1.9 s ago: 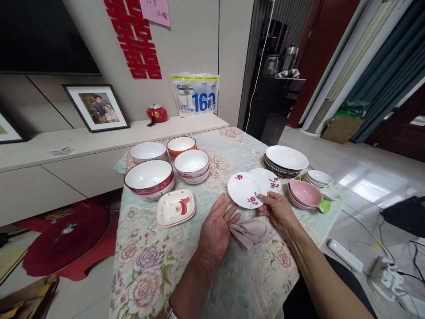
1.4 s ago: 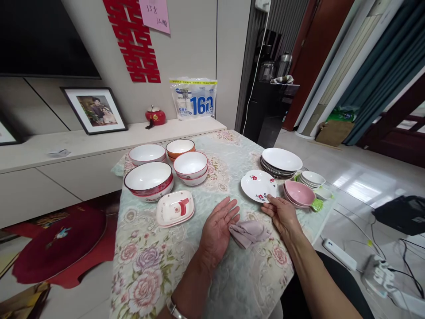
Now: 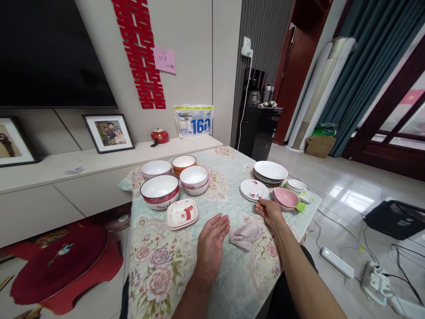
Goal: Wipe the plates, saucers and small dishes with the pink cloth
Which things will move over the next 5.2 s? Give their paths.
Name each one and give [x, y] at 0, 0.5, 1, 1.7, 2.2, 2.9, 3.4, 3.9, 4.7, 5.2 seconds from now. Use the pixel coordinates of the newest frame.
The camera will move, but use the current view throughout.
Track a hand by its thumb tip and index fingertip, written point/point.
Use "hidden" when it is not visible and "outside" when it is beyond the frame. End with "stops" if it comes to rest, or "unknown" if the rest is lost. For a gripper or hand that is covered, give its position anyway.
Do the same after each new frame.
small square dish with red figure: [182, 213] [182, 213] [185, 212] [185, 215] [200, 222] [221, 227] [221, 229] [219, 230] [220, 229] [219, 232]
pink cloth: [246, 236] [246, 236] [246, 236] [246, 236] [246, 236] [253, 231] [223, 222] [222, 224] [223, 223] [219, 218]
left hand: [222, 223]/[222, 215] [173, 220]/[161, 217] [175, 220]/[176, 210] [168, 221]/[170, 215] [183, 226]/[187, 216] [218, 241]/[213, 218] [226, 241]/[212, 212] [223, 248]/[215, 214] [219, 244]/[215, 214] [222, 244]/[218, 215]
right hand: [262, 193]/[259, 193] [249, 208]/[252, 208] [250, 208]/[252, 208] [250, 207]/[252, 208] [250, 207]/[253, 207] [252, 230]/[250, 222] [225, 223]/[223, 220] [226, 229]/[217, 227] [230, 225]/[222, 223] [222, 222]/[211, 211]

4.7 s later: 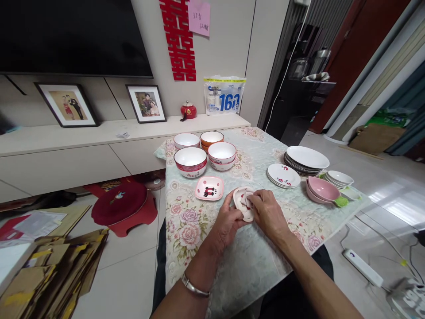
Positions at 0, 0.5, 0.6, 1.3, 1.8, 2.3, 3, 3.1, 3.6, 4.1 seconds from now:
small square dish with red figure: [245, 205] [244, 208] [245, 208] [243, 214] [243, 211] [242, 216] [243, 214] [241, 216] [239, 211] [241, 214]
pink cloth: [245, 201] [241, 196] [245, 193] [234, 202] [253, 198] [235, 201] [242, 199] [235, 203] [252, 201] [248, 196]
left hand: [245, 217]/[240, 191] [247, 218]/[244, 192] [248, 220]/[243, 191] [245, 209]/[245, 202] [241, 211]/[240, 194] [241, 203]/[242, 201] [244, 209]/[243, 200] [242, 206]/[243, 202] [236, 202]/[235, 194] [240, 205]/[239, 197]
right hand: [255, 203]/[246, 200] [246, 199]/[237, 187] [251, 197]/[244, 186] [242, 201]/[232, 196] [251, 201]/[249, 193] [244, 203]/[234, 196] [249, 203]/[242, 194] [244, 204]/[236, 198] [249, 204]/[249, 200] [248, 201]/[244, 189]

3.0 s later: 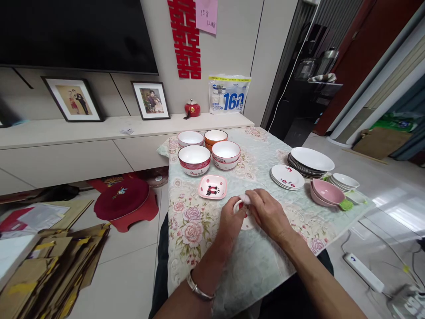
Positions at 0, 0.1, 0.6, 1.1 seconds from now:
pink cloth: [245, 198] [238, 202] [254, 202] [251, 196]
left hand: [247, 209]/[246, 199] [245, 206]/[246, 202] [240, 201]/[238, 194] [243, 205]/[243, 197]
right hand: [252, 203]/[245, 194] [248, 204]/[239, 197] [252, 204]/[252, 200] [251, 201]/[247, 189]

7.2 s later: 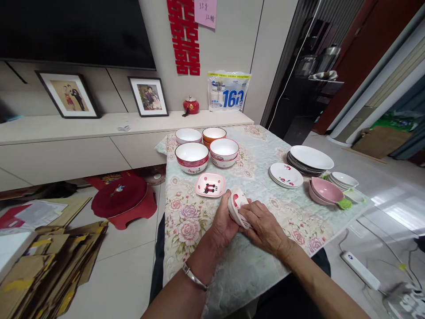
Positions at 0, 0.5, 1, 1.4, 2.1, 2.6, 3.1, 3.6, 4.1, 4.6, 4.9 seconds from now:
small square dish with red figure: [240, 206] [250, 198] [246, 201] [248, 206] [247, 207] [245, 207] [245, 206] [247, 201] [251, 205] [254, 204] [250, 206]
pink cloth: [242, 220] [266, 217] [253, 200] [245, 189] [245, 188] [249, 195] [250, 193] [251, 190] [252, 188] [258, 188] [247, 196]
left hand: [230, 190]/[246, 197] [234, 192]/[240, 192] [245, 199]/[244, 198] [252, 203]/[252, 198] [251, 205]/[247, 196] [248, 204]/[245, 196] [250, 206]/[246, 195] [256, 209]/[251, 198] [257, 211]/[253, 199] [258, 209]/[256, 198] [256, 211]/[256, 202]
right hand: [242, 226]/[237, 214] [260, 199]/[254, 197] unknown

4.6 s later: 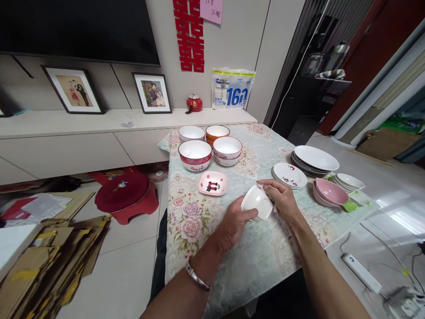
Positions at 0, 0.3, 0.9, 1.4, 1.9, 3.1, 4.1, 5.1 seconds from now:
small square dish with red figure: [256, 203] [252, 205] [253, 204] [247, 205] [252, 201] [253, 201] [251, 204] [241, 201]
pink cloth: [261, 187] [250, 195] [267, 205] [241, 197] [267, 204] [267, 206] [256, 189] [244, 194]
left hand: [261, 209]/[259, 198] [259, 210]/[259, 201] [258, 209]/[255, 200] [259, 209]/[257, 197] [258, 207]/[252, 198] [257, 207]/[254, 200] [252, 201]/[255, 200] [240, 195]/[242, 189]
right hand: [263, 186]/[258, 184] [256, 193]/[246, 191] [265, 187]/[257, 185] [249, 198]/[240, 195] [265, 187]/[259, 184] [264, 188]/[259, 184] [258, 186]/[252, 181] [248, 202]/[242, 187]

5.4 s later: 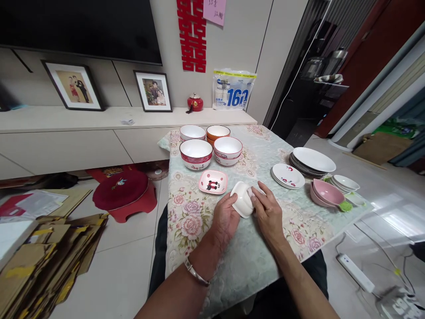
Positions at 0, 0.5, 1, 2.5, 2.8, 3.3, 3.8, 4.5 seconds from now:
small square dish with red figure: [242, 199] [242, 199] [249, 199] [253, 201] [245, 201] [253, 202] stops
pink cloth: [251, 192] [251, 194] [244, 195] [265, 209] [243, 197] [266, 209] [255, 192] [264, 207]
left hand: [241, 193]/[241, 189] [239, 193]/[240, 190] [251, 200]/[252, 194] [258, 207]/[256, 197] [256, 204]/[254, 196] [257, 206]/[256, 200] [258, 208]/[258, 203] [256, 207]/[256, 200]
right hand: [254, 197]/[250, 189] [254, 197]/[250, 193] [251, 196]/[246, 190] [264, 187]/[259, 183] [251, 199]/[243, 191] [263, 186]/[257, 182] [258, 191]/[250, 185] [260, 185]/[254, 180]

